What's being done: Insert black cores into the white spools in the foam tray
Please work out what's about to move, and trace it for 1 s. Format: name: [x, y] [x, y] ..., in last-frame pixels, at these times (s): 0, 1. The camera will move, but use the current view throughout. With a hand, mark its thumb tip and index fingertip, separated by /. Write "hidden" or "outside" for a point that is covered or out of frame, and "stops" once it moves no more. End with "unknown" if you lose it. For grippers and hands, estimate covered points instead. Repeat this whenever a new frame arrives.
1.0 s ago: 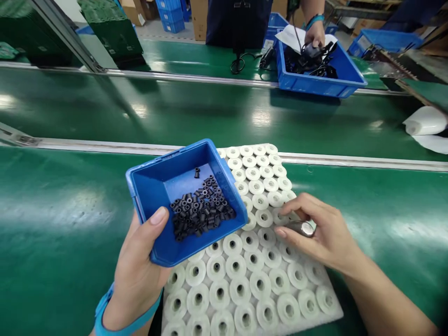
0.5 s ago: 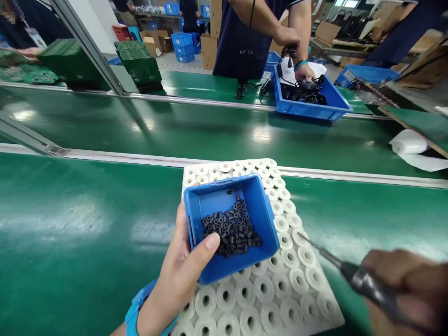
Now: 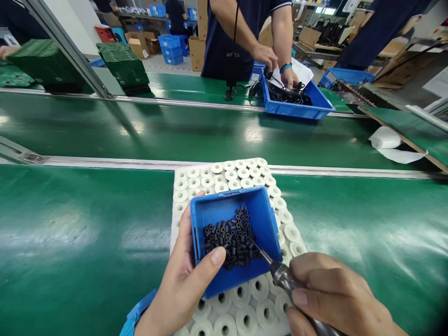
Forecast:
left hand: [219, 236]/[194, 199] [229, 246]/[207, 203]

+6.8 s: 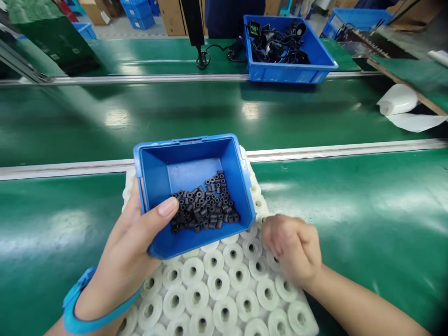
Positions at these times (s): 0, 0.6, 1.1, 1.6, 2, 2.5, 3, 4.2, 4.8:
small blue bin of black cores: [195, 194] [200, 193] [213, 207] [222, 218] [229, 225] [230, 225] [193, 196] [128, 171] [155, 183]
gray-handled metal insertion tool: hidden [281, 234] [335, 300] [310, 313] [294, 300] [256, 282] [308, 283] hidden [275, 214]
small black cylindrical core: hidden hidden hidden hidden hidden [224, 230] [278, 232] hidden hidden
left hand: [180, 190]/[166, 157] [189, 190]/[174, 156] [195, 209]/[175, 161] [207, 220]/[187, 166] [217, 229]/[194, 170] [206, 230]/[192, 166] [163, 193]/[157, 157] [56, 180]/[84, 140] [105, 184]/[114, 148]
right hand: [282, 227]/[284, 256] [261, 235]/[273, 234] [304, 281]/[316, 278] [287, 295]/[293, 297] [266, 287]/[274, 286] [250, 282]/[251, 284] [304, 281]/[309, 300] [264, 197]/[269, 221] [251, 216]/[267, 219]

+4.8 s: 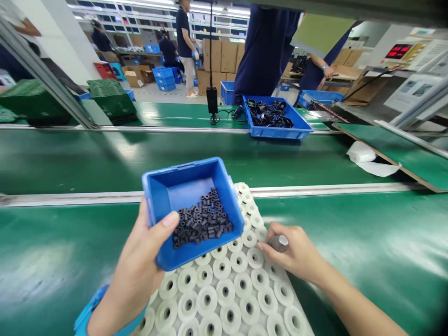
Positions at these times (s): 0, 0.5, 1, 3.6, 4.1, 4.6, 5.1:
small blue bin of black cores: [193, 211] [230, 237] [229, 235] [186, 209] [186, 206] [193, 205] [223, 228]
gray-handled metal insertion tool: [277, 243] [316, 301] [317, 302] hidden hidden [254, 254] [316, 289]
left hand: [177, 209]/[166, 186] [214, 225]/[200, 197] [218, 219]/[210, 201] [162, 213]/[161, 193] [167, 203]/[165, 184] [171, 205]/[168, 182] [209, 223]/[193, 192]
right hand: [258, 244]/[271, 248] [308, 302]/[315, 296] [305, 304]/[309, 295] [247, 250]/[268, 268] [236, 249]/[257, 265] [234, 262]/[244, 253] [310, 298]/[312, 285]

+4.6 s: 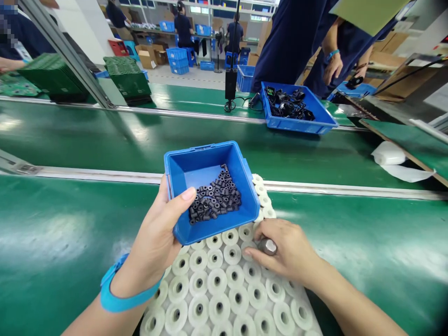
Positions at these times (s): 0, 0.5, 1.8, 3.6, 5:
small blue bin of black cores: [211, 190] [240, 217] [250, 226] [196, 185] hidden
gray-handled metal insertion tool: [267, 245] [350, 292] hidden hidden [259, 234]
left hand: [191, 188]/[186, 165] [230, 210]/[210, 178] [234, 220]/[218, 182] [172, 194]/[163, 155] unknown
right hand: [246, 251]/[256, 244] [341, 299]/[346, 288] unknown

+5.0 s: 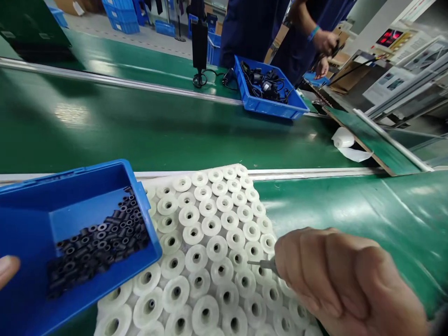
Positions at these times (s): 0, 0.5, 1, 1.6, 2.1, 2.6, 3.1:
small blue bin of black cores: hidden hidden [120, 262] [188, 257] [199, 294] [205, 297] [207, 301]
gray-handled metal insertion tool: [273, 265] [252, 263] [266, 275] outside outside outside outside
right hand: [384, 257]/[367, 315] [323, 296]/[311, 319] [260, 269]/[253, 272] outside/[313, 326] outside outside outside

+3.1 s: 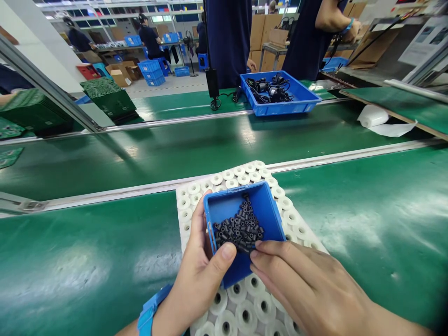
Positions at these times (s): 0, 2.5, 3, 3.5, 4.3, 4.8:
small blue bin of black cores: [244, 231] hidden hidden [174, 214] [212, 223] [217, 228]
gray-handled metal insertion tool: [251, 250] [284, 230] hidden hidden hidden [272, 260]
right hand: [277, 269]/[254, 259] [291, 232]/[290, 234] [244, 209]/[272, 224] [249, 212]/[270, 229] unknown

